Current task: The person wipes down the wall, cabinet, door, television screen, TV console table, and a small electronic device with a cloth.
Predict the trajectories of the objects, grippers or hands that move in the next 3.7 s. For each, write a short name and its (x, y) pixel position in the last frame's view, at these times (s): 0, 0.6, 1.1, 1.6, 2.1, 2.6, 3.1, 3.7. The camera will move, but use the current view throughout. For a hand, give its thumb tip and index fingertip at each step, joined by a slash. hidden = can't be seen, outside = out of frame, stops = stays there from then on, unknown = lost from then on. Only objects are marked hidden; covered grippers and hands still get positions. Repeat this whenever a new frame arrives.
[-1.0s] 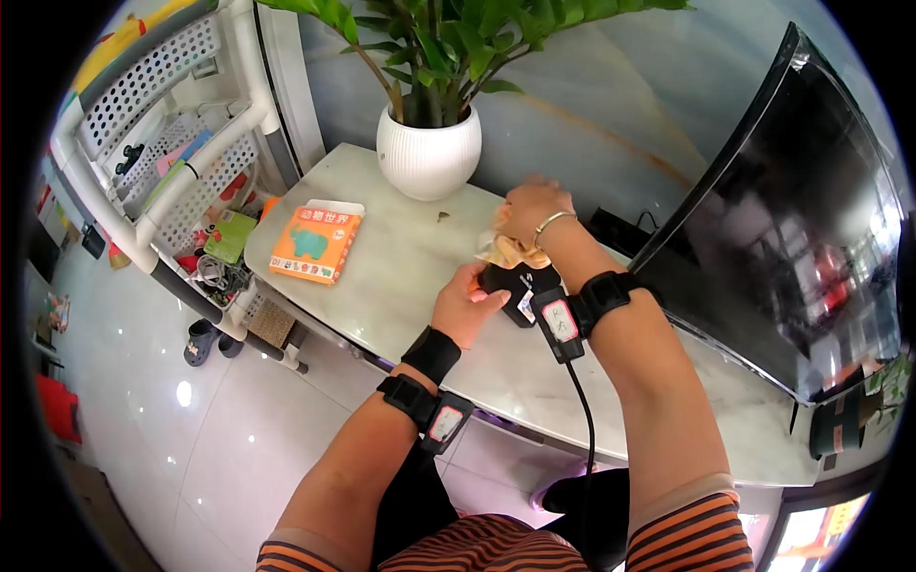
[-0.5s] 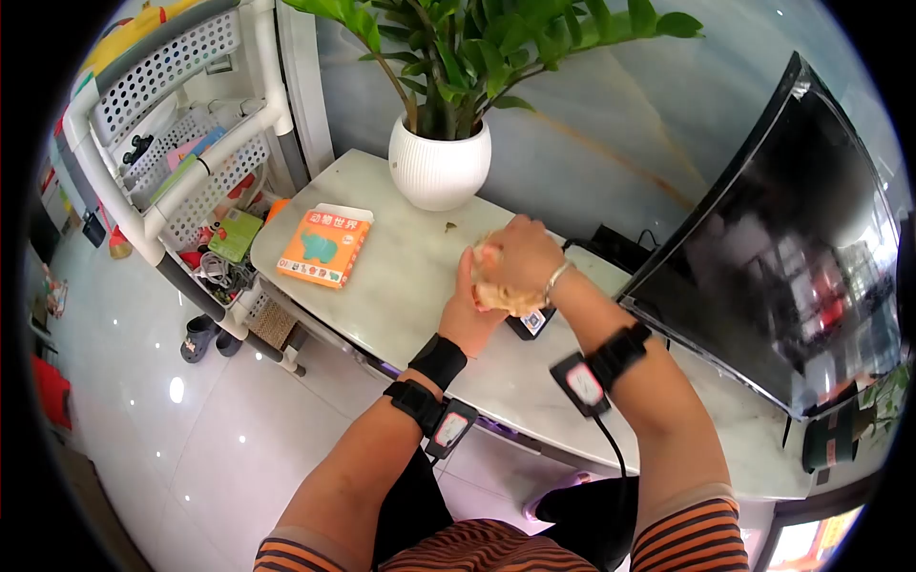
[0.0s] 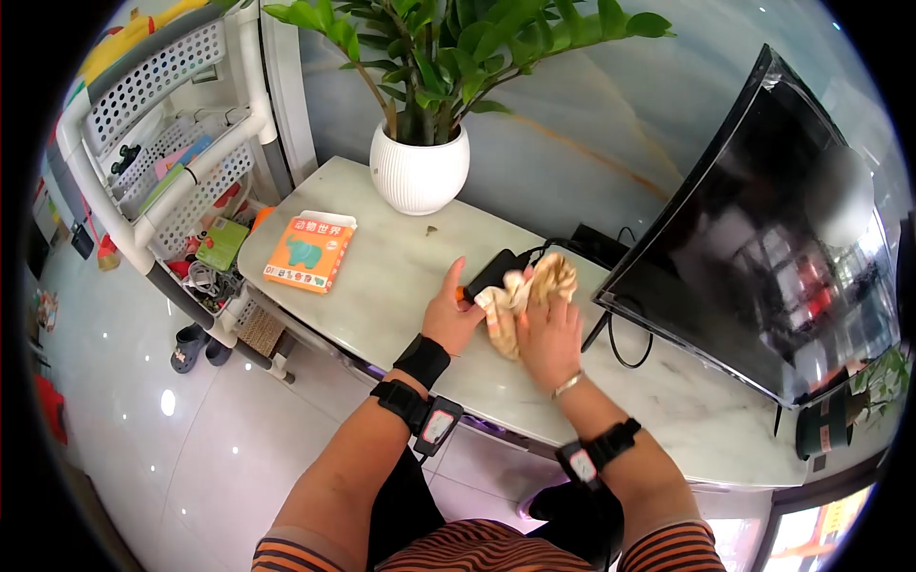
yellow cloth: (521, 297) (512, 299) (548, 339) (540, 323) (532, 364) (548, 356) (532, 291) (493, 284)
black set-top box: (494, 277) (485, 282) (508, 291) (503, 290) (505, 288) (495, 275) (534, 193) (522, 182)
left hand: (485, 305)/(461, 262) (487, 303)/(475, 272) (488, 302)/(476, 272) (489, 302)/(477, 273) (488, 301)/(475, 272) (474, 273)/(467, 248) (518, 180)/(533, 173) (503, 178)/(524, 170)
right hand: (524, 319)/(535, 293) (524, 264)/(527, 244) (546, 362)/(538, 351) (552, 307)/(556, 290) (549, 343)/(549, 316) (537, 375)/(541, 344) (528, 267)/(560, 259) (481, 245)/(488, 232)

